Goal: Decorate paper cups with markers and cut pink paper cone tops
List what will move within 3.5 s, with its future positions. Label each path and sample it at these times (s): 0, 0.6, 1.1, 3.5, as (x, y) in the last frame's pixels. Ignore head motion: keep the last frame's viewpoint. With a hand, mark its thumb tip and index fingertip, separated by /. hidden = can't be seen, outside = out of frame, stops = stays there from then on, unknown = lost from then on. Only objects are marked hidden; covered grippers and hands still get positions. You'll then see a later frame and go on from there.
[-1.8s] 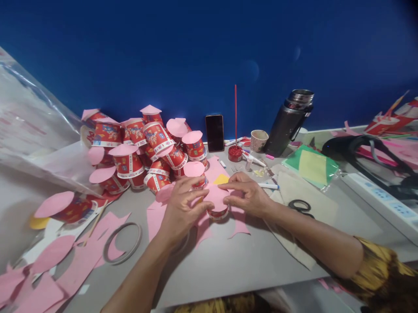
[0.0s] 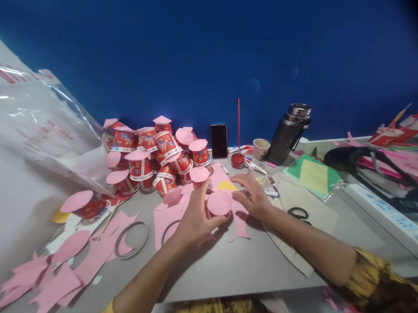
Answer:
red paper cup with pink cone top: (219, 207) (127, 212) (124, 189) (127, 145)
left hand: (224, 216)/(211, 180) (133, 210)/(96, 193) (131, 189)/(89, 176) (147, 179)/(141, 172)
right hand: (232, 192)/(229, 182) (234, 194)/(230, 187) (234, 194)/(229, 190) (231, 193)/(229, 191)

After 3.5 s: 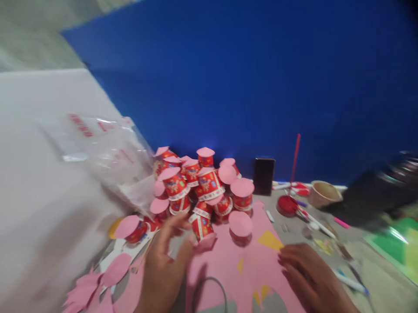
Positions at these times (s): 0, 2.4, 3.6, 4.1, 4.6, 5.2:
left hand: (191, 229)/(185, 215) outside/(272, 311) (247, 277)/(248, 274) unknown
right hand: (286, 264)/(281, 258) (301, 259)/(295, 261) outside outside outside outside

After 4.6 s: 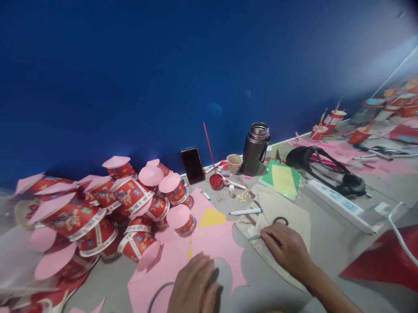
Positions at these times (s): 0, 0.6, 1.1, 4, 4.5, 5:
right hand: (265, 233)/(263, 237) (265, 236)/(263, 238) (243, 206)/(241, 207) (232, 233)/(233, 234) (233, 234)/(233, 235) (235, 242)/(229, 226)

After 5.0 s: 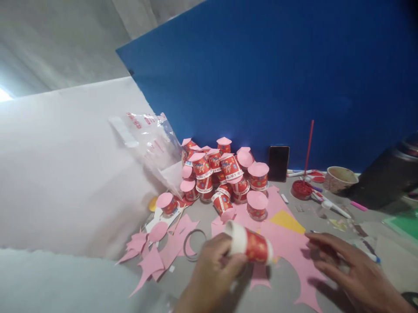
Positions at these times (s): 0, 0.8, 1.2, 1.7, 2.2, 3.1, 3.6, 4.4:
red paper cup with white rim: (248, 243) (290, 225) (271, 212) (284, 230) (294, 238) (281, 267) (217, 236) (239, 227)
red paper cup with white rim: (260, 249) (316, 236) (387, 208) (372, 204) (378, 204) stops
left hand: (243, 257)/(235, 265) (299, 238)/(302, 252) (270, 218)/(271, 216) (282, 223)/(279, 225) (289, 228)/(286, 228) (286, 282)/(282, 245) (231, 240)/(215, 226) (252, 231)/(239, 211)
right hand: (312, 254)/(307, 235) (306, 248)/(297, 217) (370, 213)/(389, 192) (366, 213)/(385, 201) (317, 276)/(310, 219) (285, 279)/(281, 247) (316, 242)/(310, 235) (309, 240)/(306, 242)

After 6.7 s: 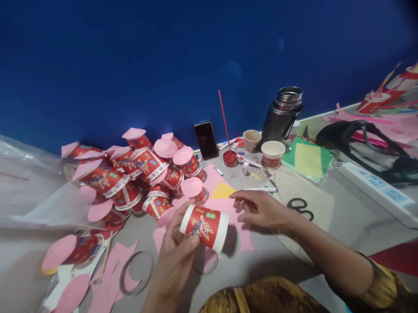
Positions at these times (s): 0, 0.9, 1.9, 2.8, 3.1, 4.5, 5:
red paper cup with white rim: (204, 227) (212, 208) (211, 217) (215, 215) (214, 218) (217, 213) (218, 214)
white marker with blue end: (260, 190) (260, 190) (252, 175) (254, 189) (253, 199) (247, 234) (246, 233)
left hand: (199, 233)/(191, 204) (206, 203)/(214, 199) (196, 208)/(213, 199) (205, 207)/(221, 206) (200, 212)/(216, 206) (208, 207)/(220, 203) (208, 208)/(221, 204)
right hand: (236, 216)/(228, 199) (245, 201)/(244, 205) (252, 180)/(248, 172) (257, 185)/(253, 184) (258, 190)/(251, 193) (239, 231)/(235, 237) (238, 230)/(234, 236)

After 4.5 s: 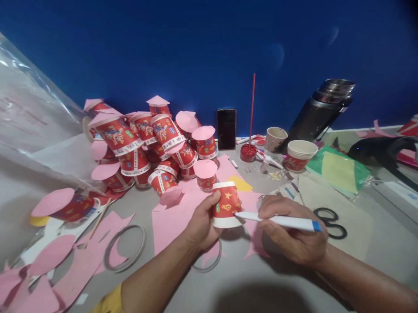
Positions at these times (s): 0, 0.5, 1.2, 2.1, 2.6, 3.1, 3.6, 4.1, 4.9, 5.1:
white marker with blue end: (278, 221) (277, 220) (278, 229) (277, 230) (278, 229) (280, 229) (276, 230) (278, 230) (280, 227) (280, 227)
right hand: (261, 220)/(258, 223) (261, 219)/(256, 223) (262, 229)/(261, 238) (262, 227)/(256, 233) (260, 229)/(257, 234) (262, 227)/(258, 233) (260, 228)/(253, 231) (260, 227)/(255, 233) (262, 225)/(258, 230) (264, 223)/(260, 230)

